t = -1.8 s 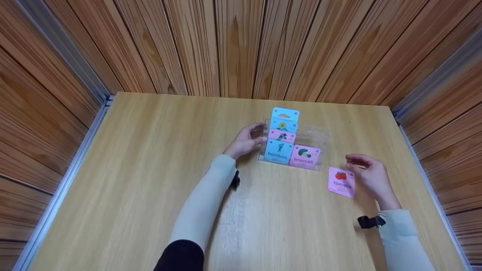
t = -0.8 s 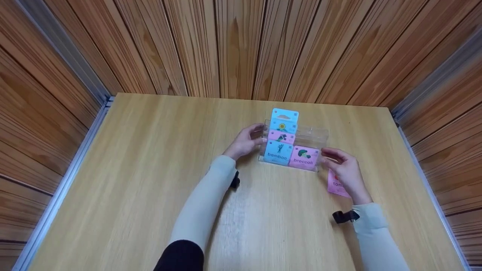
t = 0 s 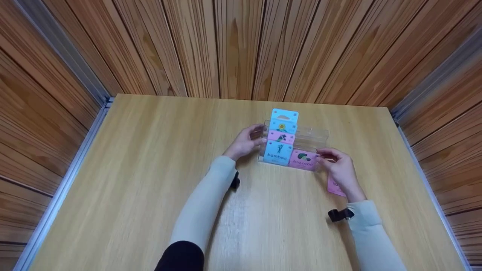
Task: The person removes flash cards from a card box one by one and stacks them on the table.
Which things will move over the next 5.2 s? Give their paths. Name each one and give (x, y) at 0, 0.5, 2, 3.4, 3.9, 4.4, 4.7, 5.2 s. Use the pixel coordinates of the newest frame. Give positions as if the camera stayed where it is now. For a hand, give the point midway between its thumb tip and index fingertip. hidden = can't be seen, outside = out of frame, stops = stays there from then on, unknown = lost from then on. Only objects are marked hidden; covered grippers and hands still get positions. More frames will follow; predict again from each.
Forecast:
pink broccoli flash card: (303, 160) (303, 160) (327, 159) (346, 181) (342, 182) (341, 182) (340, 181) (337, 185)
right hand: (320, 155) (320, 157) (344, 157) (361, 169) (357, 172) (355, 174) (354, 175) (357, 172)

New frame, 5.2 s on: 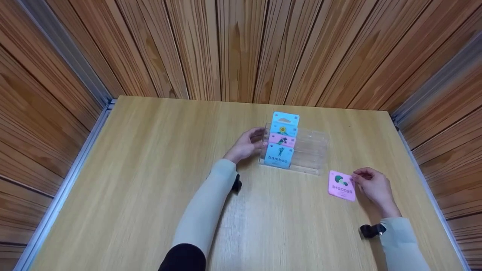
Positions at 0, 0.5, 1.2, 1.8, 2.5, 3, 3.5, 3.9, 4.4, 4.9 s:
blue soil flash card: (285, 120) (285, 120) (285, 120) (285, 120) (285, 120) (285, 120) (286, 120) (286, 120) (289, 117) (303, 114)
right hand: (358, 175) (357, 168) (347, 158) (328, 144) (312, 120) (303, 116) (300, 117) (301, 118) (306, 113) (320, 109)

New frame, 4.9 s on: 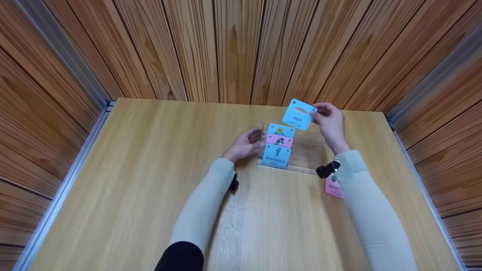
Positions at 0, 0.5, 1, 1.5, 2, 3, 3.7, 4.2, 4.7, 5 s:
blue soil flash card: (300, 114) (318, 123) (336, 145) (338, 162) (340, 176) (337, 184) stops
right hand: (316, 110) (337, 116) (355, 137) (356, 154) (356, 168) (351, 178) (351, 179) (352, 176) (349, 167) (344, 160)

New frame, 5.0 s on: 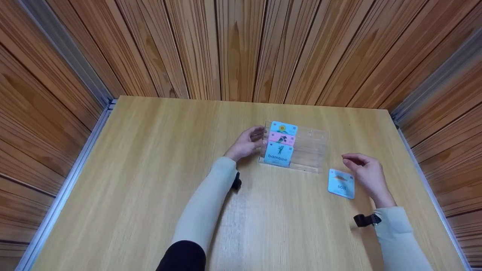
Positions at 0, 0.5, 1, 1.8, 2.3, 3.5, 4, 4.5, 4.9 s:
blue sunflower flash card: (283, 129) (283, 129) (283, 129) (283, 129) (282, 130) (297, 129) (322, 145) (342, 161) (344, 174)
right hand: (347, 158) (329, 148) (314, 138) (299, 129) (298, 129) (315, 127) (341, 141) (361, 156) (361, 165)

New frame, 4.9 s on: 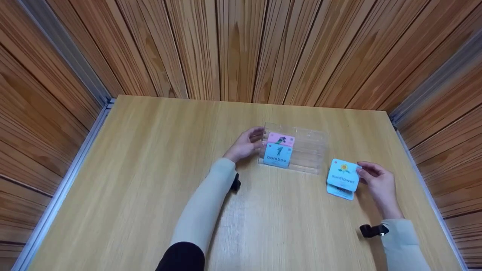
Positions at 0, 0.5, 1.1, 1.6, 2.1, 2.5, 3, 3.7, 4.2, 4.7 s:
blue sunflower flash card: (343, 175) (342, 182) (340, 183) (337, 184) (342, 184) stops
right hand: (360, 166) (359, 172) (354, 177) (354, 177) (357, 173) (352, 166) (336, 161) (315, 149) (302, 142) (296, 141)

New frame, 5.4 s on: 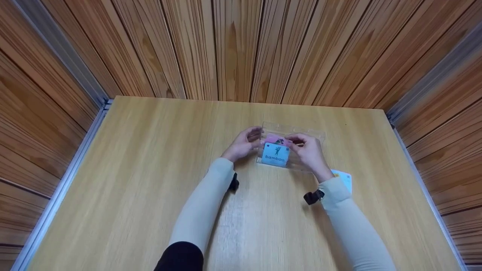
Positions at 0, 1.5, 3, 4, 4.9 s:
pink cucumber flash card: (277, 142) (292, 132) (343, 158) (342, 182) (339, 183)
right hand: (290, 142) (308, 129) (362, 150) (354, 172) (349, 175)

